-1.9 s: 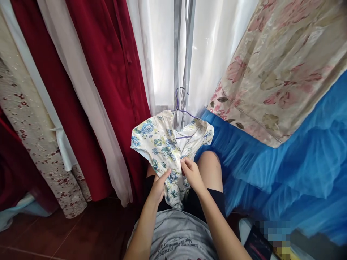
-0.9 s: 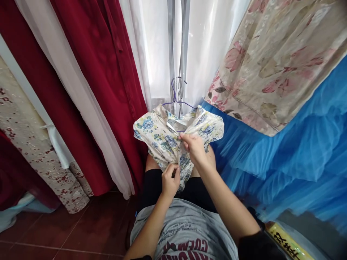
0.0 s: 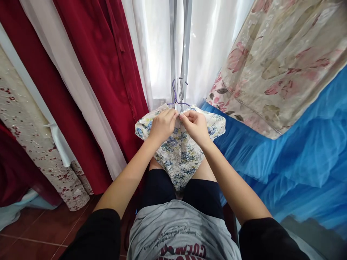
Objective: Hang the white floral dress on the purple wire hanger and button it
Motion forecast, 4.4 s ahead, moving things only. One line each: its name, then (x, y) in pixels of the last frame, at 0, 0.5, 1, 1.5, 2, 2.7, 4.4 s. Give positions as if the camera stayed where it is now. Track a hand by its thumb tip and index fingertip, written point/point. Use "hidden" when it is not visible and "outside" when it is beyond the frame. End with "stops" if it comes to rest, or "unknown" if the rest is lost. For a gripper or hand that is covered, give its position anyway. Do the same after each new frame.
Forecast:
white floral dress: (179, 148) (170, 140) (180, 145) (179, 161) (198, 178) (186, 148) (176, 148)
left hand: (178, 113)/(179, 116) (127, 105)/(132, 108) (152, 137)/(153, 140) (173, 140)/(176, 143) unknown
right hand: (179, 115)/(181, 121) (173, 133)/(177, 137) (186, 142)/(187, 148) (176, 164)/(176, 157) (201, 155)/(204, 159) (195, 111)/(196, 112) (204, 125)/(196, 129)

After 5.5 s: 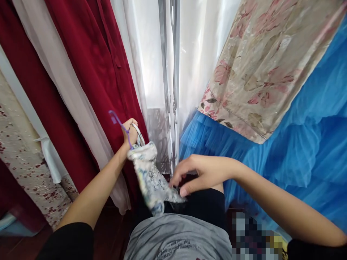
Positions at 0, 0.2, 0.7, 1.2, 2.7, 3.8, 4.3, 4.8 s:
white floral dress: (151, 179) (130, 188) (176, 151) (176, 159) (180, 156) (181, 156) (178, 152) (184, 155)
purple wire hanger: (129, 141) (132, 151) (188, 117) (176, 123) stops
left hand: (137, 125)/(136, 127) (162, 123)/(158, 124) (141, 123)/(154, 128) (158, 162)/(156, 160) (184, 176)/(184, 173) (174, 140)/(173, 130) (168, 110)/(169, 112) (144, 141)/(144, 146)
right hand: (181, 190)/(172, 184) (176, 155)/(171, 126) (208, 133)/(212, 119) (202, 138)/(203, 118) (185, 174)/(185, 184) (182, 123)/(181, 130) (180, 136)/(180, 144) (182, 153)/(183, 161)

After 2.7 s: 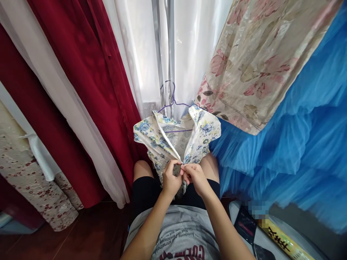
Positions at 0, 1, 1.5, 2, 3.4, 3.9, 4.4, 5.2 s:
white floral dress: (176, 149) (177, 149) (174, 145) (181, 148) (197, 191) (168, 150) (171, 152) (176, 147)
left hand: (181, 168)/(181, 166) (170, 133)/(169, 124) (164, 101)/(165, 105) (140, 135)/(140, 141) (156, 165)/(150, 169) (134, 134)/(133, 133) (153, 114)/(150, 119) (151, 116)/(151, 119)
right hand: (182, 166)/(182, 176) (178, 115)/(178, 122) (177, 129)/(177, 137) (178, 146)/(180, 154) (219, 183)/(215, 184) (185, 130)/(184, 128) (184, 134)/(186, 138) (207, 122)/(208, 112)

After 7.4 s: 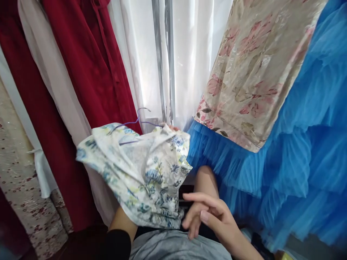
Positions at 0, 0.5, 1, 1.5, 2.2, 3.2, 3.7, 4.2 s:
white floral dress: hidden hidden (164, 167) (166, 167) (167, 163) (171, 165) (172, 165) (186, 196)
right hand: (197, 215)/(183, 198) (215, 210)/(201, 213) (176, 178)/(178, 182) (178, 181)/(181, 193) (169, 166)/(168, 174) (172, 140)/(172, 147) (170, 164)/(169, 170) (185, 183)/(183, 193)

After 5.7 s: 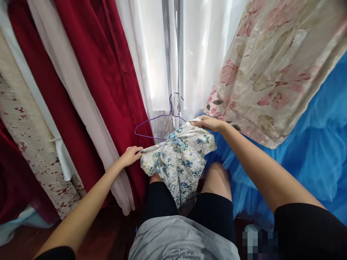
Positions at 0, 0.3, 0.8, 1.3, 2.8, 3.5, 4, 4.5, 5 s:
white floral dress: (180, 159) (172, 156) (177, 160) (177, 154) (183, 154) (179, 156) (178, 162) (177, 160) (177, 157)
purple wire hanger: (170, 126) (170, 126) (170, 126) (162, 119) (189, 114) (174, 122) (175, 128) (181, 127) (181, 127)
left hand: (142, 153)/(143, 155) (139, 128)/(142, 127) (152, 121)/(152, 123) (154, 120)/(154, 124) unknown
right hand: (193, 123)/(196, 121) (190, 125)/(192, 124) (204, 129)/(210, 132) (198, 117)/(197, 115) (224, 123)/(226, 130) (216, 121)/(216, 129) (222, 133)/(221, 142) (181, 171)/(183, 180) (183, 168)/(184, 175)

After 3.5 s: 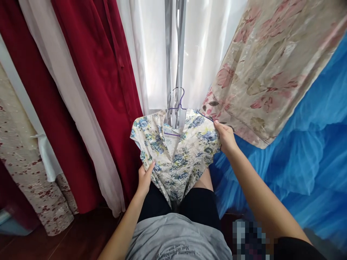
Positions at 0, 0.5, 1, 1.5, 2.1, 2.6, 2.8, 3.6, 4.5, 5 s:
white floral dress: (176, 155) (175, 161) (174, 158) (174, 156) (175, 159) (180, 154) (180, 154) (181, 153) (178, 149) (196, 164)
purple wire hanger: (178, 120) (178, 126) (186, 124) stops
left hand: (155, 162)/(153, 158) (155, 171)/(153, 165) (167, 182)/(166, 176) (167, 183)/(166, 176) (161, 181)/(151, 174) (186, 178)/(187, 175) (188, 178)/(190, 180) (182, 182)/(185, 182) (132, 123)/(133, 128) (170, 159)/(171, 160)
right hand: (214, 121)/(213, 129) (219, 133)/(217, 142) (178, 169)/(180, 178) (180, 167)/(181, 173) (186, 174)/(186, 180) (191, 174)/(191, 182) (192, 172)/(192, 180) (185, 121)/(184, 127) (176, 145)/(180, 150) (221, 161)/(217, 165)

